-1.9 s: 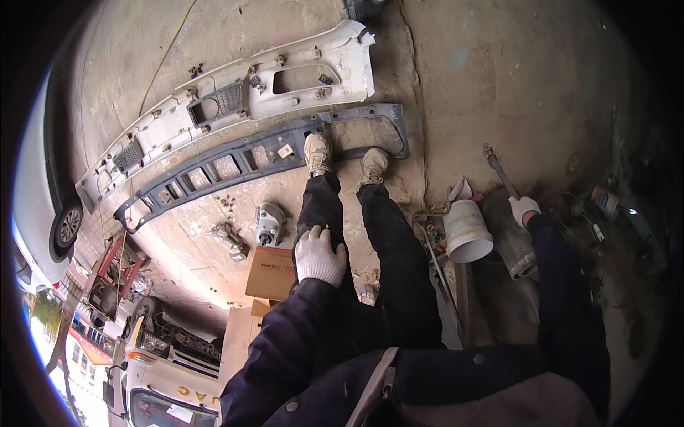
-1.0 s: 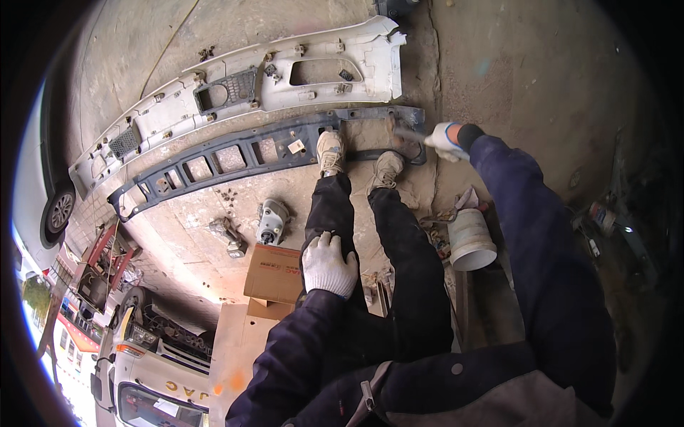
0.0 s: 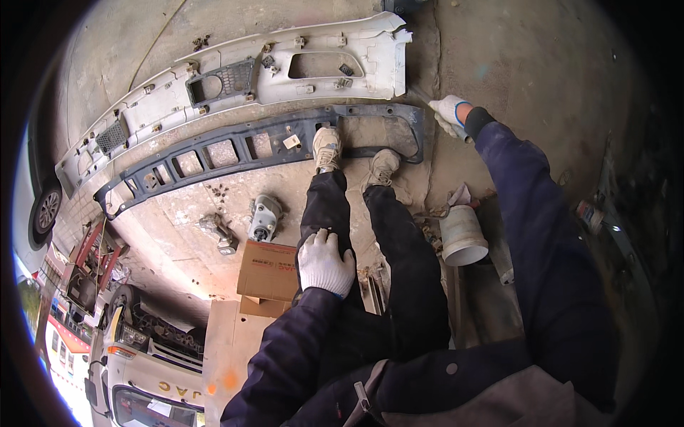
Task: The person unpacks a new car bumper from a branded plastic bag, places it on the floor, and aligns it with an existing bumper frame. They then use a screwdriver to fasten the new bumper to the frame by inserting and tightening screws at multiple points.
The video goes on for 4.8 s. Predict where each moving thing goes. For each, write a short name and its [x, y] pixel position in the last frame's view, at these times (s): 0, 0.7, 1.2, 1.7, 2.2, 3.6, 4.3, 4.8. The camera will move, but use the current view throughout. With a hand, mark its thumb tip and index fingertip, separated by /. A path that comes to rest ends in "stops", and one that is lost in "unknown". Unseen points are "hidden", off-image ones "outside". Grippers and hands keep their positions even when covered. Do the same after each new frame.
long-handled metal hammer: [423, 97] [424, 88] [420, 112] [481, 22] [441, 54] [357, 208] [294, 266] [378, 172]
left hand: [346, 251]/[332, 236] [348, 252]/[336, 236] [342, 251]/[329, 233] [341, 251]/[328, 235] [345, 253]/[332, 237] [345, 263]/[333, 247] [353, 265]/[341, 254] [358, 262]/[347, 248]
right hand: [430, 103]/[440, 121] [428, 91]/[440, 109] [425, 118]/[434, 136] [475, 30]/[469, 47] [446, 61]/[456, 83] [410, 216]/[421, 203] [362, 260]/[372, 234] [410, 194]/[418, 192]

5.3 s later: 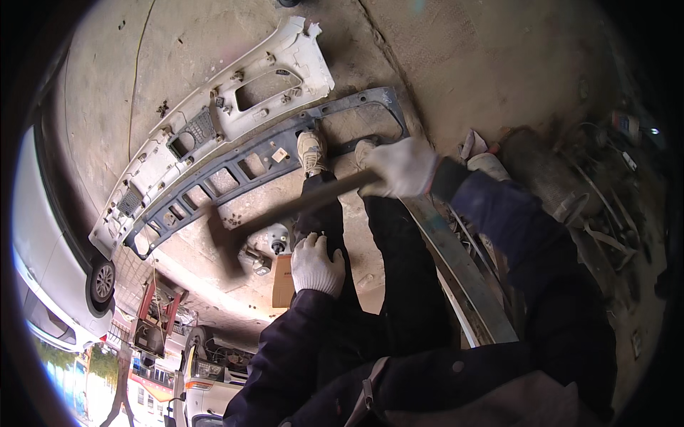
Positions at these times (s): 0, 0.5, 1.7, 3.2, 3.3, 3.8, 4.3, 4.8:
long-handled metal hammer: [299, 204] [326, 178] [359, 161] [354, 154] [344, 122] [374, 184] [352, 158] [235, 175]
left hand: [335, 251]/[322, 238] [337, 253]/[323, 240] [307, 248]/[299, 231] [308, 242]/[299, 225] [305, 243]/[297, 226] [309, 239]/[299, 221] [311, 240]/[303, 223] [316, 243]/[304, 233]
right hand: [364, 189]/[374, 167] [348, 196]/[359, 224] [363, 154]/[348, 150] [342, 147]/[341, 140] [343, 122]/[334, 123] [367, 160]/[366, 156] [344, 164]/[328, 181] [300, 218]/[315, 204]

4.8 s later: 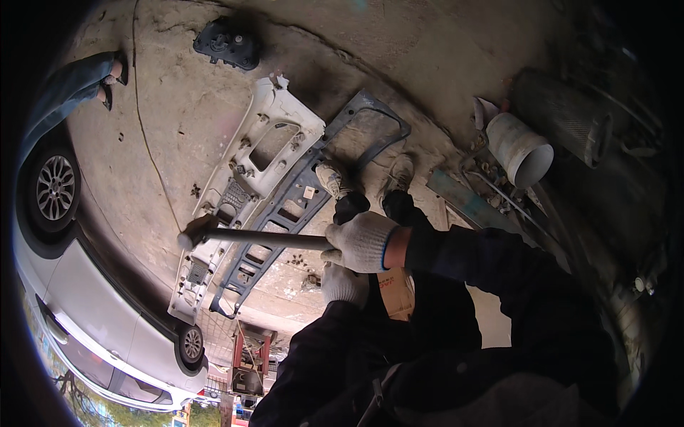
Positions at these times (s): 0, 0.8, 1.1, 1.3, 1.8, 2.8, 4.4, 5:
long-handled metal hammer: [267, 239] [327, 242] [393, 182] [431, 122] [406, 171] [441, 138] [474, 187] hidden
left hand: [361, 266]/[349, 259] [361, 266]/[349, 256] [363, 269]/[349, 257] [366, 262]/[352, 252] [366, 266]/[352, 256] [374, 267]/[360, 256] [338, 337]/[340, 330] [339, 344]/[344, 335]
right hand: [332, 255]/[342, 238] [391, 239]/[405, 214] [434, 181]/[438, 162] [462, 141]/[472, 119] [457, 193]/[476, 182] [467, 164]/[481, 160] [493, 180]/[493, 187] [422, 215]/[427, 224]

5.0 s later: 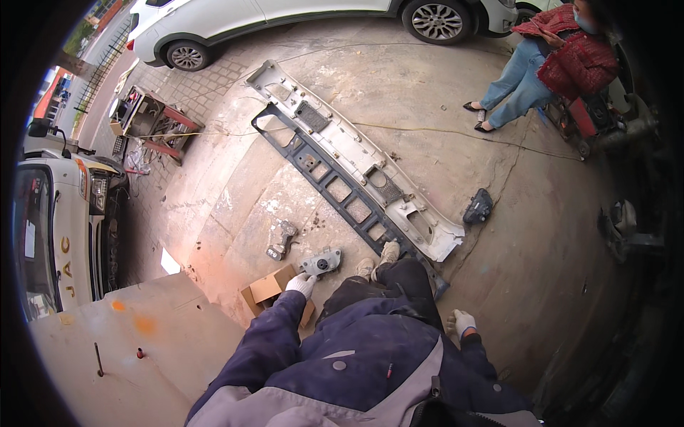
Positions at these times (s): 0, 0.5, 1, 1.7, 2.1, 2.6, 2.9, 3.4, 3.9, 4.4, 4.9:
left hand: [315, 276]/[310, 278] [300, 281]/[294, 285] [286, 244]/[283, 248] [285, 265]/[285, 270] [274, 263]/[275, 268] [261, 247]/[262, 251] [270, 261]/[270, 265] [268, 256]/[270, 264] [257, 207]/[259, 217] [262, 209]/[267, 219] [187, 214]/[193, 220]
right hand: [455, 310]/[454, 313] [460, 236]/[456, 239] [451, 235]/[449, 237] [420, 173]/[419, 178] [412, 185]/[411, 189] [409, 210]/[410, 209] [402, 185]/[400, 190] [385, 157]/[385, 163] [387, 119]/[387, 125] [352, 81]/[355, 88] [279, 97]/[283, 98]

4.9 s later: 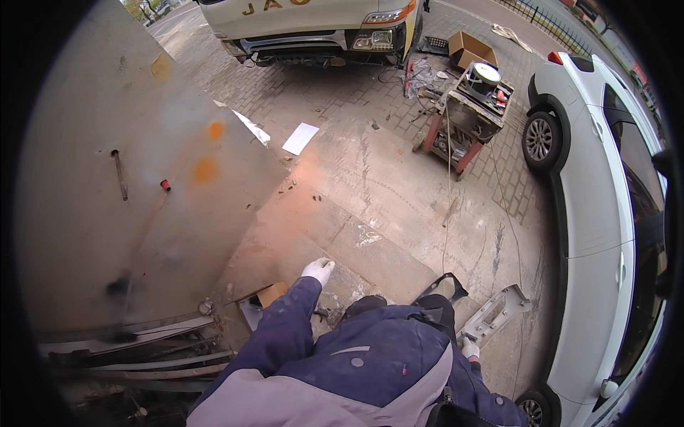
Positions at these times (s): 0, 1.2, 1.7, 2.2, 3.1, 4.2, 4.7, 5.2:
new bumper in white JAC-branded plastic bag: [248, 125] [248, 125] [248, 125] [248, 125] [234, 111] [304, 96] [315, 108] [315, 111]
left hand: [332, 264]/[329, 262] [218, 104]/[200, 97] [190, 86]/[175, 89] [187, 103]/[174, 103] unknown
right hand: [462, 340]/[461, 341] [392, 119]/[394, 122] [324, 115]/[328, 117] [273, 139]/[283, 138] [271, 111]/[273, 114] [361, 112]/[364, 116] stops

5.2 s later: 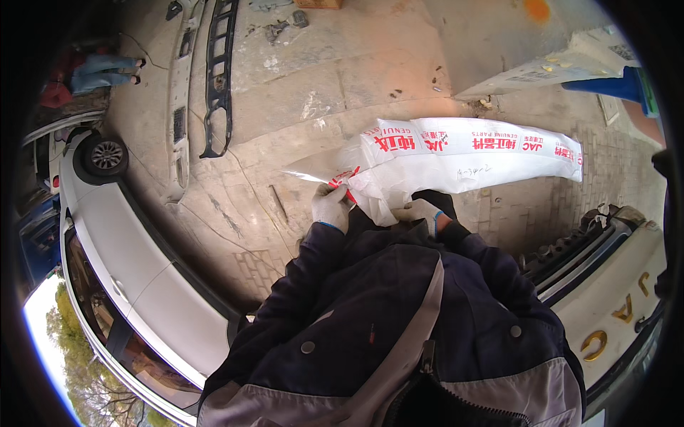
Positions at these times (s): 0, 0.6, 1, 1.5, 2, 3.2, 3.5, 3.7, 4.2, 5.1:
new bumper in white JAC-branded plastic bag: [454, 156] [443, 141] [430, 138] [438, 137] [441, 137] [447, 134] [448, 135] [449, 136] [454, 144] [478, 151]
left hand: [341, 186]/[338, 178] [354, 186]/[352, 177] [360, 181]/[358, 177] [371, 172]/[367, 181] [362, 174]/[367, 186] [355, 189]/[349, 188] [382, 191]/[371, 180] [376, 191]/[368, 188] [371, 189]/[360, 188] [383, 182]/[380, 182]
right hand: [395, 215]/[394, 216] [378, 192]/[372, 180] [372, 194]/[372, 186] [389, 194]/[391, 191] [390, 186]/[406, 183] [395, 206]/[401, 206] [399, 207]/[407, 207] [400, 209]/[408, 209] [390, 195]/[404, 201] [418, 221]/[419, 221]

